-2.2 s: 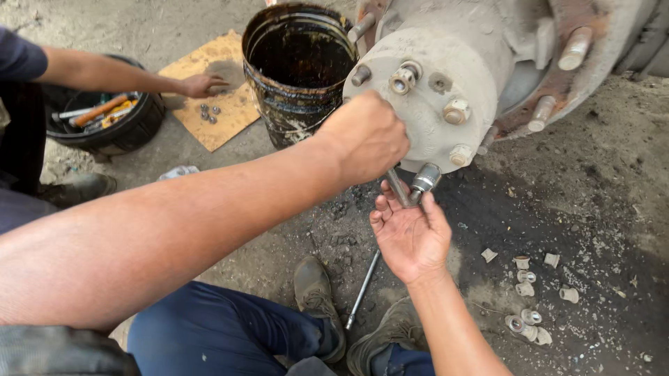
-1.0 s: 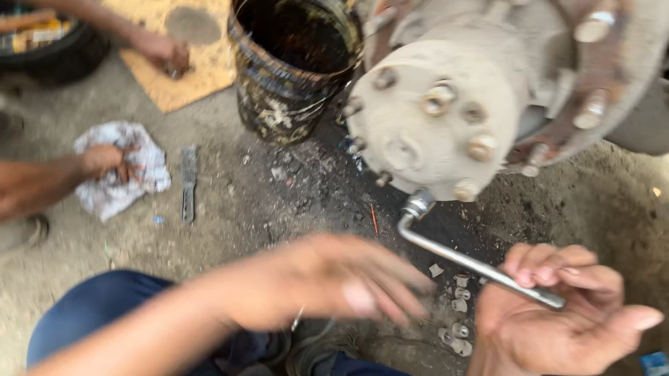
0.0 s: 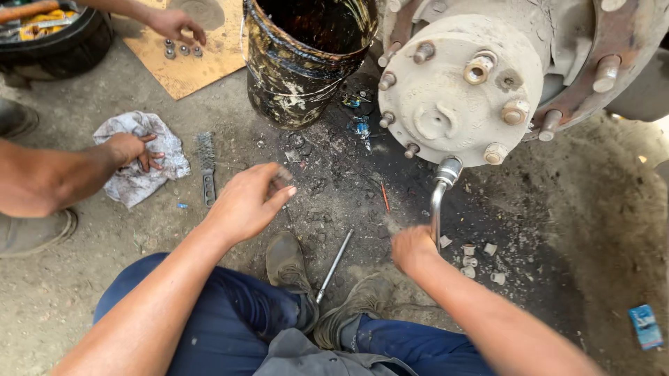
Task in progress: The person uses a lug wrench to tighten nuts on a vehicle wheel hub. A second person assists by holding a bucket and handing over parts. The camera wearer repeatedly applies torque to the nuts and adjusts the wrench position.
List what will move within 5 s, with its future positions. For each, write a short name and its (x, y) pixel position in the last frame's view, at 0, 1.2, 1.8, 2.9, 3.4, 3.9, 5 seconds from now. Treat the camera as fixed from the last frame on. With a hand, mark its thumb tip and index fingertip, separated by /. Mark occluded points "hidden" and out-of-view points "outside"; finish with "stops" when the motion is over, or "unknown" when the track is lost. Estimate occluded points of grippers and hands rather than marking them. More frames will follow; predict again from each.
L-shaped chrome socket wrench: (436, 214) (480, 193) (403, 212) (493, 193) (423, 214) (470, 221) (486, 205)
left hand: (290, 191)/(280, 182) (311, 173)/(294, 161) (381, 214)/(372, 194) (322, 199)/(307, 182) (264, 175)/(271, 170) (306, 193)/(306, 186) (321, 206)/(306, 205)
right hand: (395, 253)/(403, 242) (571, 150)/(540, 193) (381, 256)/(387, 247) (627, 202)/(570, 174) (346, 207)/(370, 198) (474, 240)/(494, 208) (569, 200)/(573, 186)

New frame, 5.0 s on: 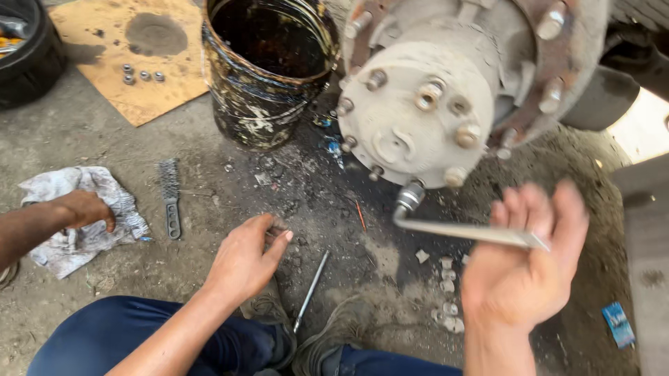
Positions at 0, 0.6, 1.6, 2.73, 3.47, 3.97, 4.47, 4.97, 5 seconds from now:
L-shaped chrome socket wrench: (450, 229) (377, 227) (369, 274) (339, 289) (334, 290) (342, 288) (339, 289) stops
left hand: (286, 235)/(271, 235) (265, 235)/(254, 233) (408, 199)/(397, 200) (390, 176)/(398, 192) (379, 177)/(398, 197) (406, 182)/(399, 177) (384, 173)/(390, 180) (384, 174)/(406, 200) (387, 175)/(402, 196)
right hand: (528, 221)/(531, 206) (301, 244)/(313, 210) (363, 293)/(376, 302) (335, 297)/(330, 315) (331, 298)/(325, 316) (333, 283)/(328, 297) unknown

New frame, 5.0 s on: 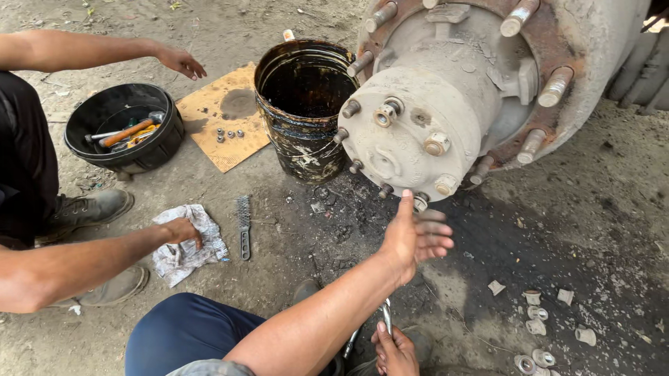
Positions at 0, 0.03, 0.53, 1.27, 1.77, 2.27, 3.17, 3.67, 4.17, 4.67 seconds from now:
L-shaped chrome socket wrench: (387, 316) (387, 317) (386, 318) (389, 317) (390, 319) (396, 316) (411, 227) (426, 223) (469, 245) (489, 204)
steel hex nut: (419, 203) (420, 204) (418, 207) (412, 212) (409, 212) hidden hidden hidden hidden hidden
steel hex nut: (445, 185) (445, 185) (445, 185) (445, 185) (445, 185) (445, 185) (450, 185) (465, 181) (455, 180) (445, 185)
left hand: (407, 194)/(436, 218) (409, 194)/(431, 215) (409, 194)/(431, 221) (407, 198)/(426, 223) (412, 202)/(427, 206) (290, 204)/(297, 201) (218, 240)/(211, 248) (250, 216)/(238, 211) (269, 222)/(253, 215) (267, 204)/(258, 198)
right hand: (382, 324)/(376, 343) (382, 324)/(376, 344) (381, 325)/(376, 344) (384, 326)/(377, 343) (387, 325)/(380, 344) (394, 324)/(383, 341) (439, 220)/(423, 224) (373, 218)/(375, 237) (495, 287)/(493, 297) (627, 105)/(575, 137)

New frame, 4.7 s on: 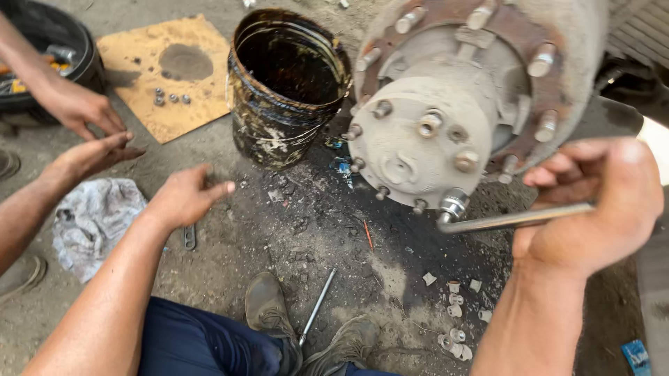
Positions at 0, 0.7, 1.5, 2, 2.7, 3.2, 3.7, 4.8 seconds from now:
L-shaped chrome socket wrench: (497, 221) (435, 215) (387, 210) (480, 258) (511, 236) (372, 217) (416, 242) (514, 230)
steel hex nut: (456, 200) (445, 197) (435, 194) (447, 199) (457, 202) (416, 193) (425, 191) (456, 199)
left hand: (231, 189)/(216, 180) (504, 216)/(542, 188) (347, 180)/(334, 182) (554, 269)/(584, 302) (291, 198)/(305, 201) (389, 149)/(381, 131) (449, 263)/(437, 276) (469, 214)/(530, 259)
right hand: (627, 162)/(580, 178) (459, 233)/(427, 208) (418, 224)/(401, 216) outside/(644, 318) (642, 200)/(580, 207) (285, 157)/(293, 162) (416, 316)/(428, 314) (660, 228)/(576, 225)

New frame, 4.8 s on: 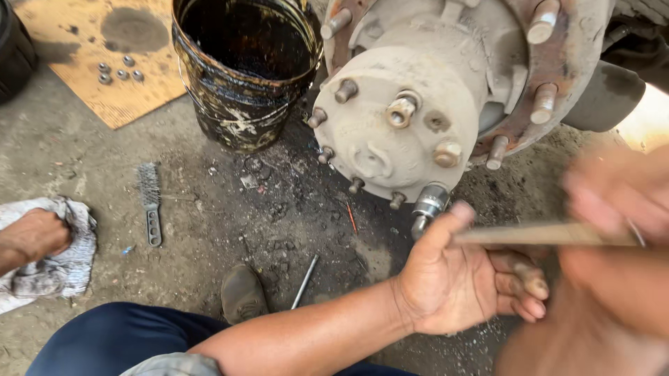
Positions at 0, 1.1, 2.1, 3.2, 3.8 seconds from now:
L-shaped chrome socket wrench: (502, 236) (431, 248) (402, 215) (376, 202) (399, 216)
steel hex nut: (435, 194) (428, 179) (439, 190) (403, 167) (420, 188)
left hand: (452, 207)/(519, 259) (443, 285)/(451, 267) (172, 134)/(171, 117) (408, 230)/(391, 232) (588, 344)/(518, 298)
right hand: outside/(577, 230) (434, 269)/(417, 260) (283, 160)/(285, 148) (362, 236)/(350, 251) (591, 281)/(581, 265)

